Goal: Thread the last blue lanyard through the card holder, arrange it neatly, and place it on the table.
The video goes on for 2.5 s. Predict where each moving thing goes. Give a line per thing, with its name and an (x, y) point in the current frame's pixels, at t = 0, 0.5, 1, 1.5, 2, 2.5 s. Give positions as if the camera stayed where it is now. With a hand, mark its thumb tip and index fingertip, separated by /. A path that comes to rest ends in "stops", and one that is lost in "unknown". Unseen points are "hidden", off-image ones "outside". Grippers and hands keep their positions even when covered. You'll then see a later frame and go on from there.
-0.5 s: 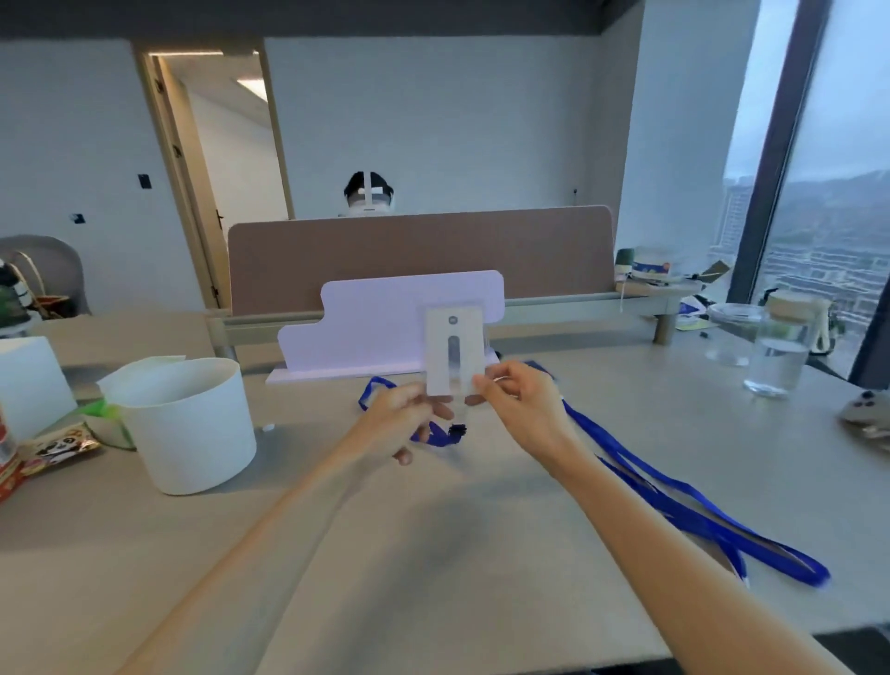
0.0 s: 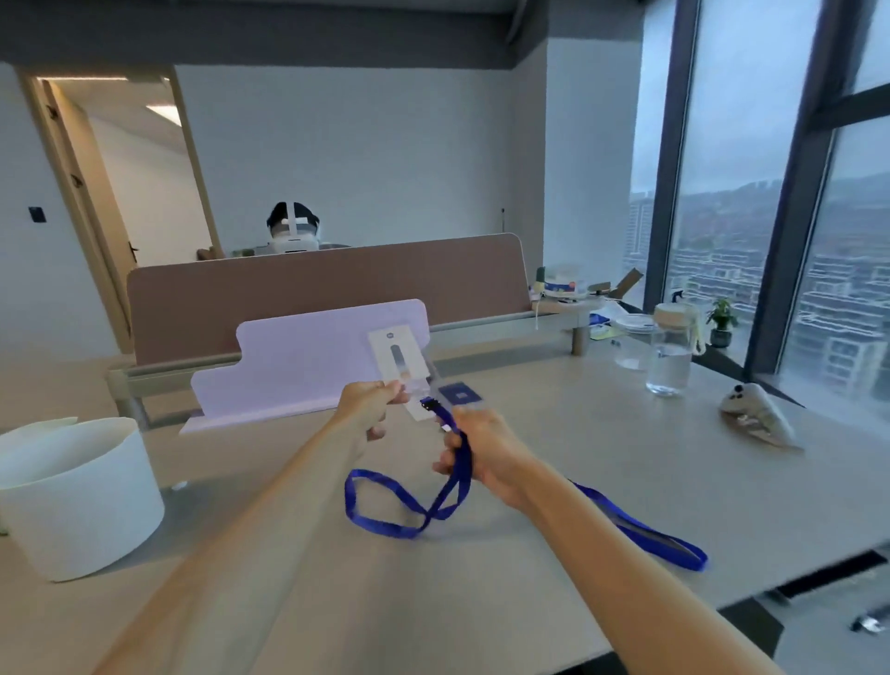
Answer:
clear card holder with white card: (399, 358) (387, 424) (390, 414) (394, 422) stops
blue lanyard: (438, 498) (464, 522) (516, 485) (517, 494) (537, 499) (549, 526)
left hand: (396, 383)/(400, 391) (376, 429)/(373, 429) (393, 425)/(398, 434) (441, 443)/(441, 441) (461, 464)/(444, 446) (497, 493)/(490, 466)
right hand: (454, 413)/(436, 426) (477, 477)/(469, 479) (533, 489)/(524, 505) (534, 497)/(530, 494) (615, 523)/(604, 527) (652, 563)/(644, 566)

